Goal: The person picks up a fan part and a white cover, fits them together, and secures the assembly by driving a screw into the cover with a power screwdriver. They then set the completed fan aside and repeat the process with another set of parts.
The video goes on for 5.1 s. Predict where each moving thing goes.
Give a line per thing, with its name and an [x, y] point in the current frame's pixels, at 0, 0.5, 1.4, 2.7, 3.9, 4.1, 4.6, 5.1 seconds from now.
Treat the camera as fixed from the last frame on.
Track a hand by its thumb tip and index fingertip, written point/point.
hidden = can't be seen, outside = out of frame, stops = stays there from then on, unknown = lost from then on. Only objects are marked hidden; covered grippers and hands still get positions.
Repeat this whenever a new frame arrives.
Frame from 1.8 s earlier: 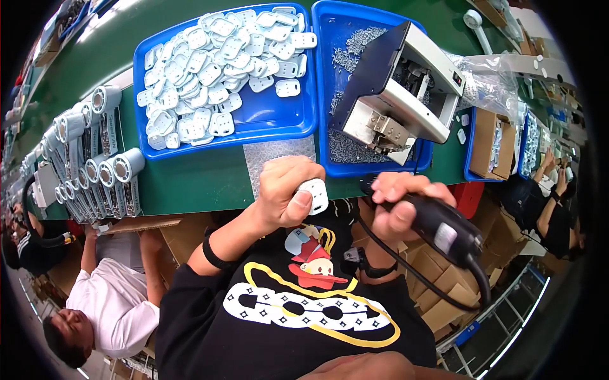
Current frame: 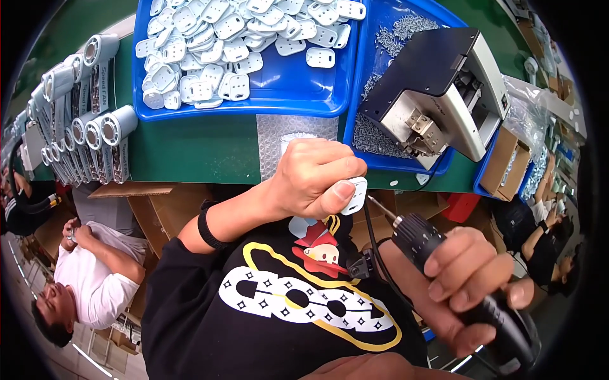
black power screwdriver: [462, 290] [461, 283] [310, 45] [374, 204] [473, 303] [463, 309] [491, 236] [485, 285]
pale blue handheld fan: [322, 169] [313, 167] outside stops
pale blue handheld fan: [118, 141] [118, 141] [118, 141] [303, 177] [322, 168] stops
small white cover: [353, 196] [357, 198] outside hidden hidden hidden hidden hidden
small white cover: hidden hidden hidden [325, 225] [352, 204] stops
right hand: [490, 337]/[532, 283] [463, 362]/[514, 291] [323, 67]/[335, 38] [329, 208]/[361, 170] [467, 360]/[527, 290] [447, 370]/[503, 309] [502, 251]/[516, 201] [492, 351]/[526, 270]

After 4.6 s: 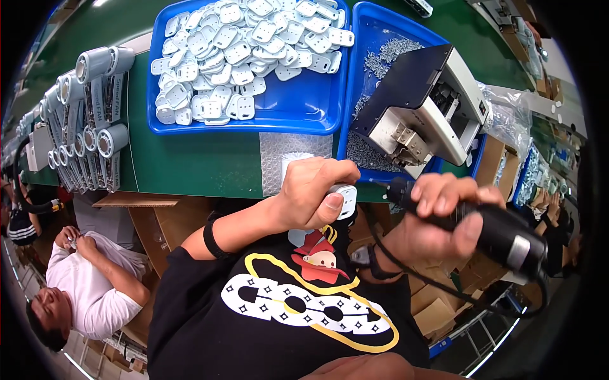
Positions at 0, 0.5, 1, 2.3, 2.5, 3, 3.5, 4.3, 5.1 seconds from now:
black power screwdriver: [471, 223] [466, 257] [470, 270] [360, 111] [395, 195] [434, 238] [464, 280] [447, 287] [473, 218]
pale blue handheld fan: [317, 180] [321, 182] [305, 145] [451, 32] stops
pale blue handheld fan: [111, 154] [111, 154] [111, 154] [165, 186] [241, 193] [315, 184] [325, 182] [318, 179] [323, 179]
small white cover: [344, 201] [343, 203] [343, 203] outside outside hidden hidden hidden hidden
small white cover: hidden hidden hidden [340, 105] [345, 183] [331, 196] [348, 204] [347, 203] [355, 200]
left hand: [344, 196]/[352, 169] [346, 195]/[356, 176] [357, 189]/[356, 167] [186, 201]/[150, 203] [271, 260]/[246, 167] [343, 212]/[350, 180] [351, 200]/[361, 174] [343, 196]/[352, 173] [352, 197]/[361, 173]
right hand: [482, 233]/[492, 191] [486, 317]/[503, 239] [492, 291]/[504, 239] [316, 117]/[338, 78] [329, 214]/[352, 165] [377, 210]/[423, 186] [480, 301]/[512, 261] [451, 327]/[489, 289] [482, 206]/[498, 181]

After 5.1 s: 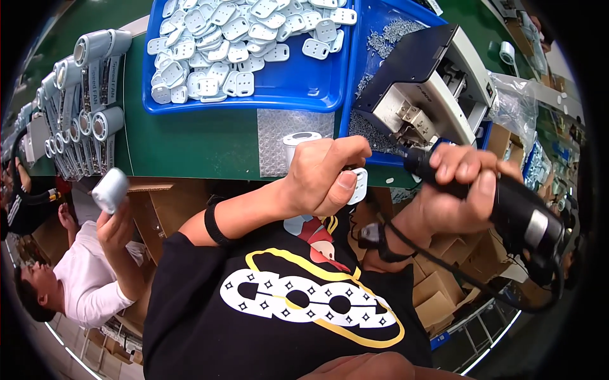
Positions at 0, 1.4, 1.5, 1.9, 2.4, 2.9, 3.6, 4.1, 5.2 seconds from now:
black power screwdriver: [485, 198] [309, 22] [302, 16] [290, 30] [315, 135] [369, 202] [376, 157] [491, 193] [485, 185]
pale blue handheld fan: [324, 161] outside outside stops
pale blue handheld fan: hidden hidden [131, 151] [131, 151] [167, 170] [316, 170] [313, 167] [320, 166] [319, 174]
small white cover: [356, 186] outside outside outside outside outside hidden hidden hidden
small white cover: hidden hidden hidden hidden [276, 194] [317, 208] [330, 180] [341, 181] [343, 188]
left hand: [354, 176]/[364, 151] outside outside [135, 169]/[113, 164] [164, 188]/[149, 152] [338, 227]/[343, 166] [338, 215]/[338, 162] [344, 210]/[340, 159] [343, 218]/[338, 166]
right hand: [495, 184]/[510, 159] [310, 46]/[333, 21] [313, 42]/[335, 19] [297, 56]/[331, 30] [272, 200]/[300, 116] [313, 221]/[347, 171] [329, 174]/[363, 141] [508, 198]/[504, 153] [502, 181]/[504, 152]

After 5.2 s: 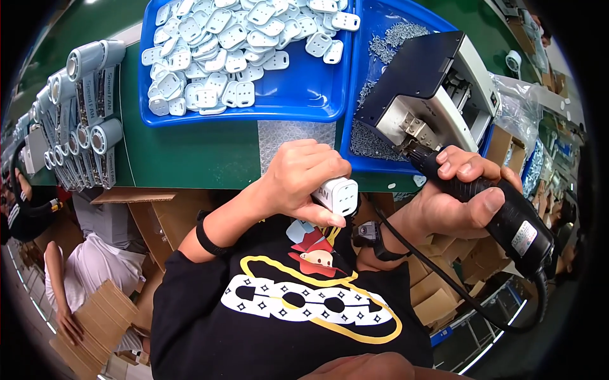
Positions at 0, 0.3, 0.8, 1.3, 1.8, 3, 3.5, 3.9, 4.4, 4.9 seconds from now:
black power screwdriver: [485, 201] [493, 153] [453, 217] [345, 165] [271, 130] [351, 143] [391, 194] [507, 264] [494, 209] [466, 282]
pale blue handheld fan: [322, 185] [322, 188] [323, 181] [240, 172] [207, 165] [149, 160] stops
pale blue handheld fan: [107, 149] [107, 149] [107, 149] [107, 149] [107, 149] [92, 195] [306, 198] [331, 181] [324, 175] [325, 174]
small white cover: [345, 198] [341, 202] [352, 189] [292, 172] [250, 148] [179, 140] stops
small white cover: hidden hidden hidden hidden hidden [302, 164] [339, 213] [344, 190] [345, 194] [352, 192]
left hand: [347, 229]/[341, 177] [347, 231]/[340, 178] [352, 223]/[345, 168] [300, 211]/[258, 164] [258, 178]/[215, 145] [97, 198]/[79, 191] [334, 238]/[344, 189] [354, 213]/[353, 166] [348, 240]/[347, 176] [357, 228]/[363, 171]
right hand: [502, 202]/[505, 167] [525, 153]/[512, 123] [429, 203]/[459, 168] [287, 194]/[311, 141] [237, 173]/[250, 124] [310, 170]/[323, 104] [348, 215]/[372, 151] [529, 269]/[544, 258] [486, 187]/[509, 177] [476, 340]/[524, 290]

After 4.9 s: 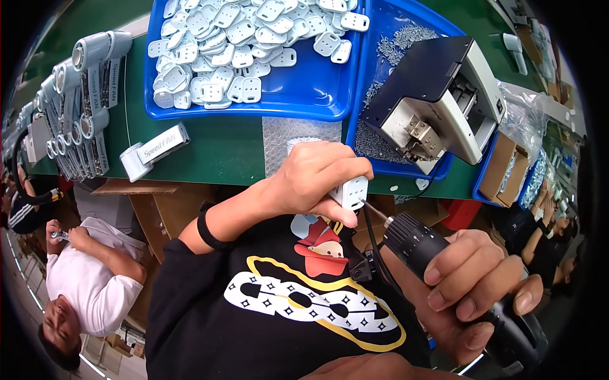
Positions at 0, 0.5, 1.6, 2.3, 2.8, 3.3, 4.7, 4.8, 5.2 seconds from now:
black power screwdriver: [466, 290] [453, 280] [476, 250] [254, 55] [274, 31] [287, 154] [502, 145] [506, 187] [490, 226]
pale blue handheld fan: [328, 173] [328, 170] [332, 170] outside outside stops
pale blue handheld fan: hidden hidden [111, 149] [111, 149] [111, 149] [171, 205] [327, 173] stops
small white cover: [355, 193] [355, 195] [372, 190] hidden hidden hidden hidden hidden hidden
small white cover: hidden hidden hidden hidden hidden [268, 203] [345, 188] [344, 189] [350, 190]
left hand: [359, 229]/[367, 172] [355, 239]/[363, 176] [370, 223]/[371, 168] outside [134, 158]/[109, 162] [174, 208]/[179, 162] [350, 222]/[348, 170] [350, 220]/[349, 167] [353, 222]/[351, 166]
right hand: [473, 348]/[523, 300] [453, 335]/[501, 300] [497, 286]/[528, 244] [255, 84]/[280, 50] [268, 66]/[280, 33] [247, 207]/[257, 119] [520, 120]/[506, 107] [525, 185]/[520, 155] [516, 236]/[510, 192]

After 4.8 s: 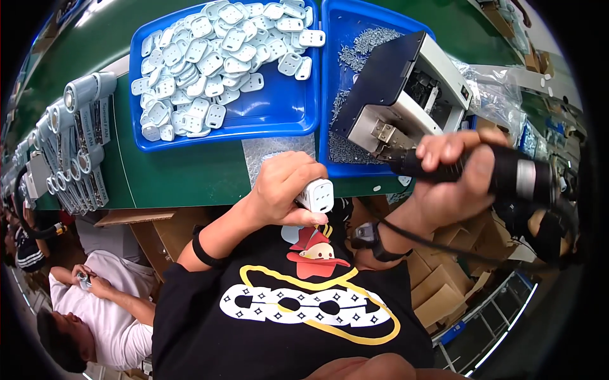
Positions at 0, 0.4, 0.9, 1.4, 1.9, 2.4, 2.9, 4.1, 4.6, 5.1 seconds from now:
black power screwdriver: [476, 169] [462, 211] [438, 255] [451, 247] [432, 230] [444, 218] [425, 262] [451, 268] [438, 244] [460, 247]
pale blue handheld fan: [301, 182] [300, 184] [302, 182] [302, 183] [304, 183] [306, 184] [303, 182] [306, 183] [303, 183] [276, 173]
small white cover: [322, 196] [327, 196] [336, 198] [335, 196] [340, 198] [342, 198] [339, 201] [332, 196] [339, 203] [334, 206]
left hand: [331, 225]/[324, 175] [333, 226]/[325, 174] [339, 226]/[329, 176] [340, 226]/[332, 175] [343, 225]/[335, 176] [344, 226]/[336, 177] [342, 227]/[332, 179] [337, 226]/[329, 178] [340, 229]/[331, 180] [327, 228]/[327, 181]
right hand: [495, 163]/[488, 134] [492, 216]/[481, 173] [473, 330]/[495, 236] [495, 341]/[530, 222] [488, 325]/[515, 201] [519, 288]/[518, 204] [428, 313]/[471, 294] [492, 349]/[499, 282] [500, 315]/[486, 250] [497, 287]/[489, 224]

